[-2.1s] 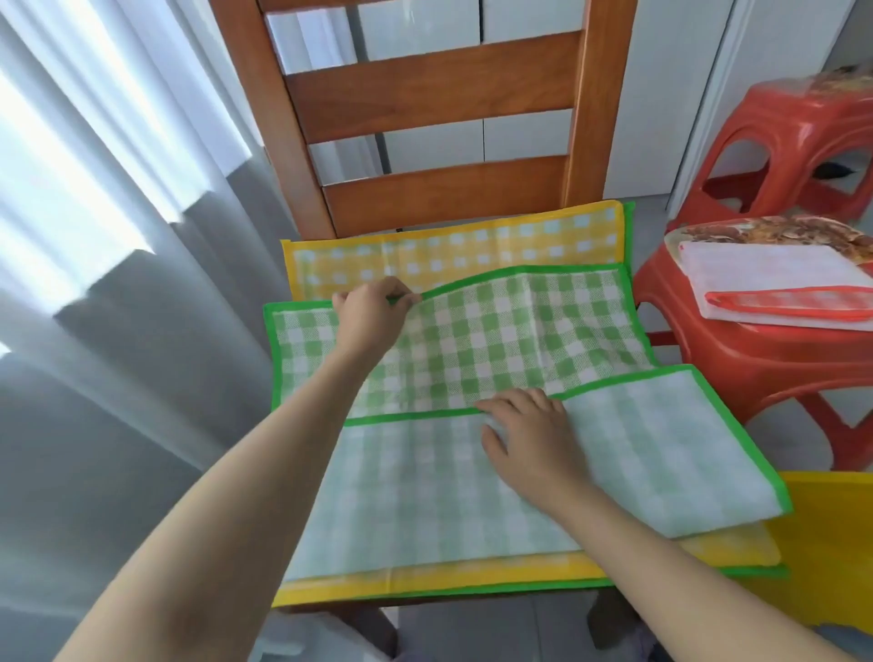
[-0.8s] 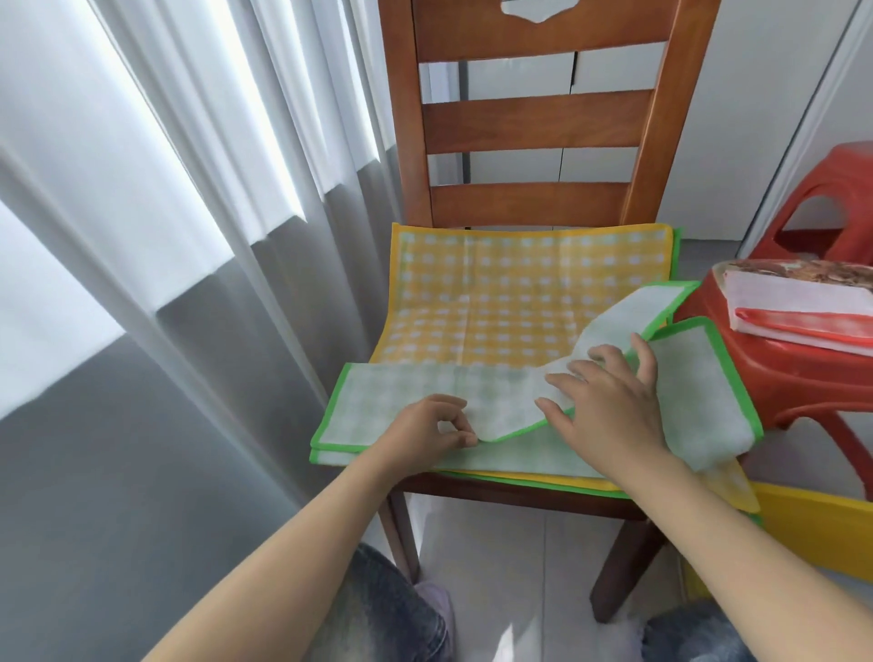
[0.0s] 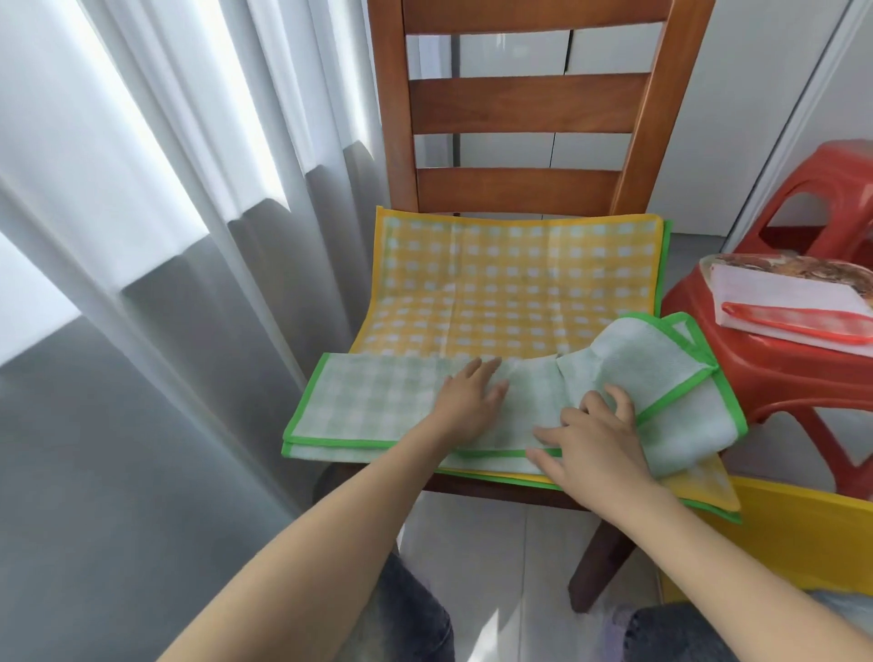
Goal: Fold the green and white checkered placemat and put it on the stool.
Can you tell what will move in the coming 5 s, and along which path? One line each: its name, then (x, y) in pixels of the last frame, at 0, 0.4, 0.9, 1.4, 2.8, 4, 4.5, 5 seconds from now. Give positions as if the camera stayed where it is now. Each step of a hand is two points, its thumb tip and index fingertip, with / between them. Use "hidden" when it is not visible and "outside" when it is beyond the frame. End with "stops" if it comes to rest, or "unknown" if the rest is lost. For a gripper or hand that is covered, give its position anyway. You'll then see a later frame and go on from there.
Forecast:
green and white checkered placemat: (511, 410) (503, 410) (488, 413) (485, 412) (487, 413) (503, 406) (523, 408) (518, 410)
left hand: (507, 379)/(499, 357) (546, 395)/(537, 361) (549, 394)/(537, 361) (557, 395)/(538, 357) (564, 396)/(536, 357) (473, 380)/(459, 347) (390, 367)/(379, 342) (352, 354)/(340, 346)
right hand: (530, 452)/(550, 459) (582, 368)/(585, 354) (612, 314)/(625, 345) (702, 347)/(715, 374) (688, 353)/(708, 345) (509, 381)/(510, 354) (478, 391)/(482, 358) (450, 404)/(448, 375)

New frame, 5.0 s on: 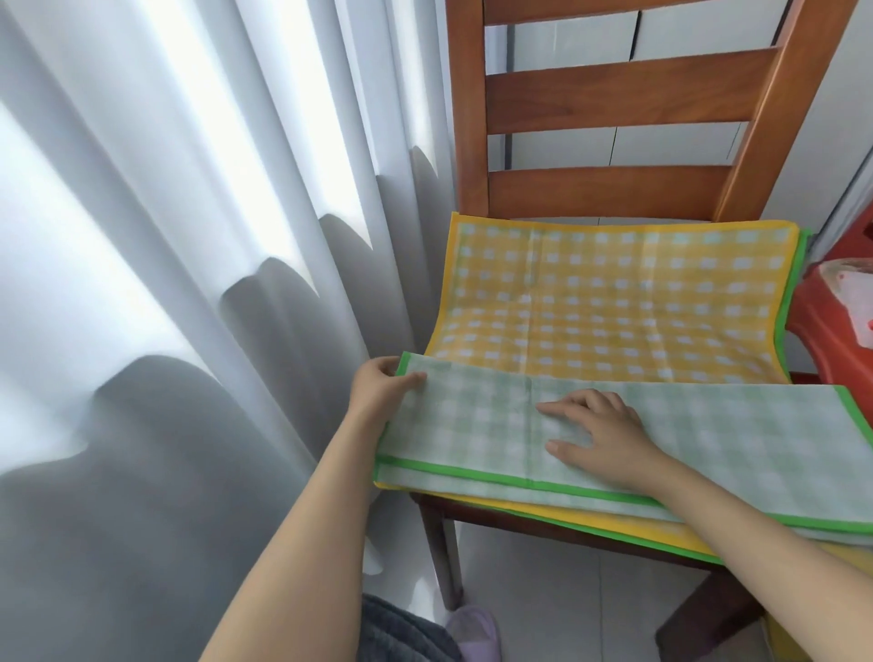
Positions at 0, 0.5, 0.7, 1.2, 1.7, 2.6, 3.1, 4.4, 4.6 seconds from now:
green and white checkered placemat: (621, 446) (625, 449) (627, 450) (682, 456) (695, 451) (641, 418) (643, 430) stops
left hand: (426, 376)/(411, 366) (436, 385)/(419, 371) (444, 372)/(426, 336) (627, 329)/(584, 312) (704, 424)/(642, 386) (581, 360)/(567, 377) (569, 398)/(557, 424) (616, 397)/(598, 405) (590, 373)/(579, 376)
right hand: (541, 438)/(532, 401) (528, 467)/(532, 402) (527, 483)/(533, 401) (677, 386)/(655, 381) (712, 474)/(709, 491) (719, 406)/(720, 396) (693, 406)/(712, 395) (667, 436)/(685, 412) (689, 406)/(714, 390)

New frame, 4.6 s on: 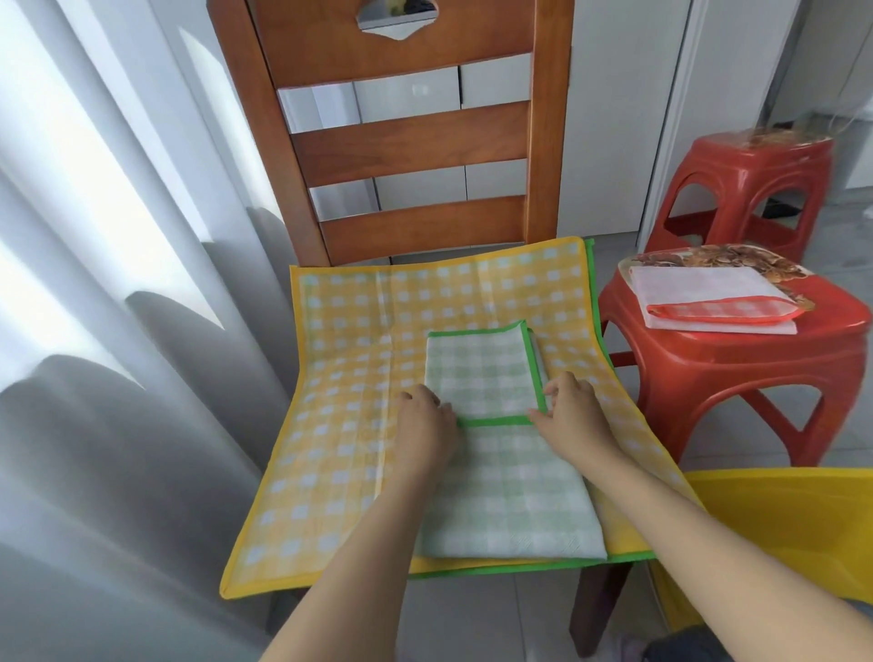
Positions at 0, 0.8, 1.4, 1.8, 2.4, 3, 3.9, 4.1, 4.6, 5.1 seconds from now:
green and white checkered placemat: (498, 444) (493, 431) (511, 481) (517, 483) (508, 490) (507, 479) (625, 303) (677, 272) (706, 286) (707, 287)
left hand: (441, 400)/(435, 404) (404, 375)/(429, 396) (461, 424)/(460, 407) (485, 441)/(464, 420) (467, 464)/(454, 423) (458, 464)/(423, 448) (591, 322)/(569, 295) (648, 288)/(617, 256) (695, 294)/(658, 272) (696, 291)/(657, 273)
right hand: (528, 411)/(546, 391) (541, 380)/(544, 389) (526, 426)/(523, 406) (531, 432)/(518, 403) (536, 451)/(539, 403) (551, 464)/(585, 449) (668, 332)/(680, 283) (714, 296)/(734, 251) (747, 299)/(761, 269) (753, 294)/(763, 276)

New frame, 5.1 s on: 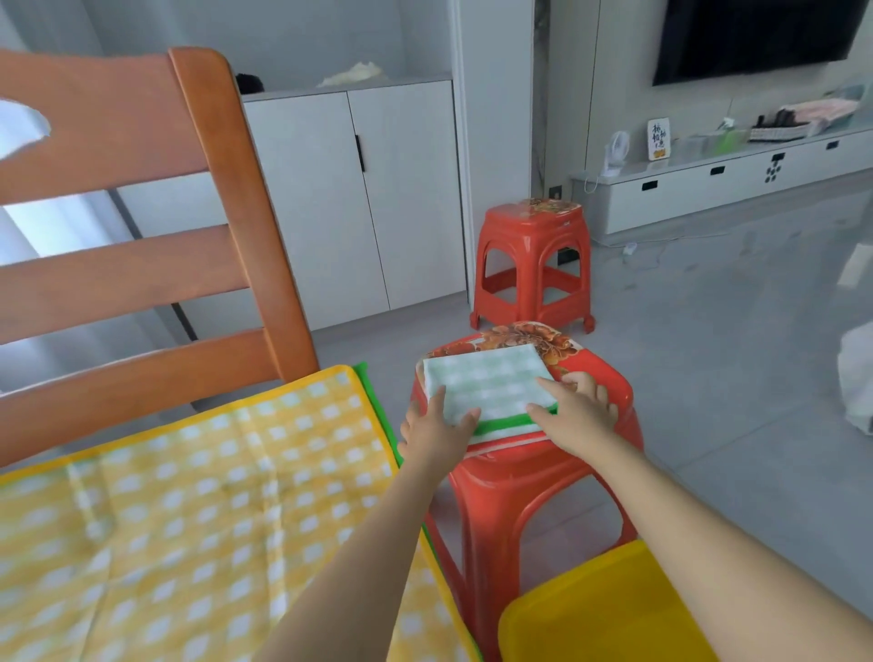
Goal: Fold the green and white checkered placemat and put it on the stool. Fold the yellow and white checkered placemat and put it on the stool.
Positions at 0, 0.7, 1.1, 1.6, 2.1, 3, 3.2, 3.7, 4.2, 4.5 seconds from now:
yellow and white checkered placemat: (198, 553) (198, 553) (198, 553) (198, 553) (220, 605) (215, 573) (206, 571) stops
left hand: (477, 405)/(442, 383) outside outside outside outside outside outside outside outside outside
right hand: (529, 397)/(536, 371) outside/(333, 636) outside outside outside outside outside outside outside outside

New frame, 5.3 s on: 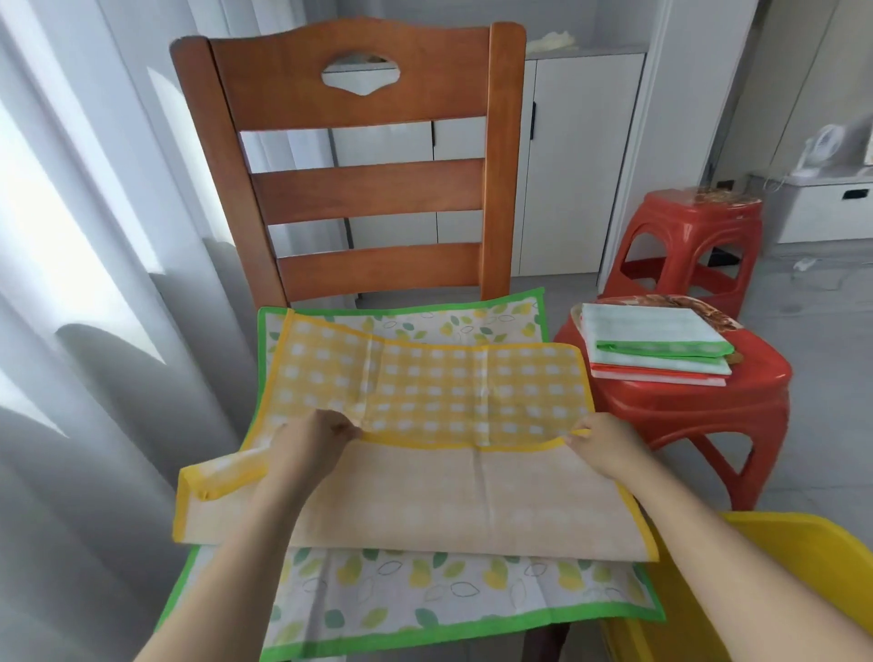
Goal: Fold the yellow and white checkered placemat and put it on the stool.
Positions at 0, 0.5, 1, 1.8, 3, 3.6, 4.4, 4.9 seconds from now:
left hand: (355, 422)/(353, 428) (360, 422)/(362, 428) (412, 442)/(408, 432) (415, 494)/(400, 447) (413, 493)/(405, 449) (306, 492)/(306, 452) (401, 341)/(398, 333) (372, 342)/(364, 346)
right hand: (563, 434)/(569, 436) (567, 431)/(571, 424) (501, 439)/(509, 424) (510, 429)/(510, 426) (438, 497)/(427, 453) (421, 498)/(416, 457) (414, 472)/(415, 448) (417, 476)/(415, 464)

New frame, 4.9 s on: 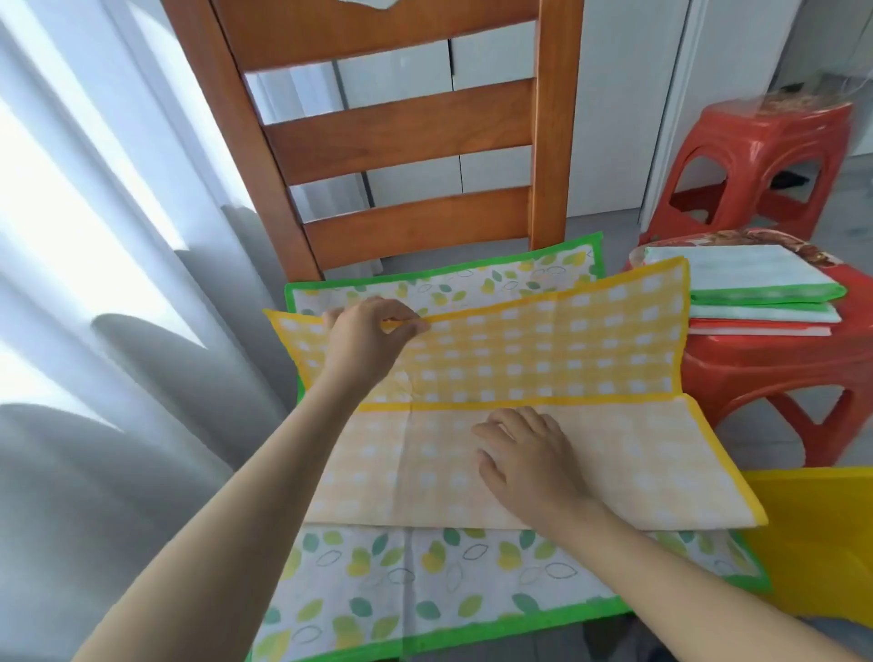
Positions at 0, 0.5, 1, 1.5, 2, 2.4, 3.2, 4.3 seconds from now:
yellow and white checkered placemat: (498, 416) (501, 470) (501, 470) (500, 465) (497, 478) (501, 474) (492, 480) (504, 481)
left hand: (425, 313)/(416, 317) (428, 496)/(428, 490) (440, 520)/(437, 510) (437, 465)/(437, 482) (475, 455)/(455, 410) (472, 451)/(454, 409) (464, 452)/(454, 409) (314, 448)/(289, 442)
right hand: (485, 451)/(480, 438) (480, 502)/(482, 488) (485, 538)/(485, 536) (497, 512)/(494, 512) (517, 550)/(511, 541) (485, 457)/(471, 432) (514, 427)/(504, 388) (431, 481)/(427, 437)

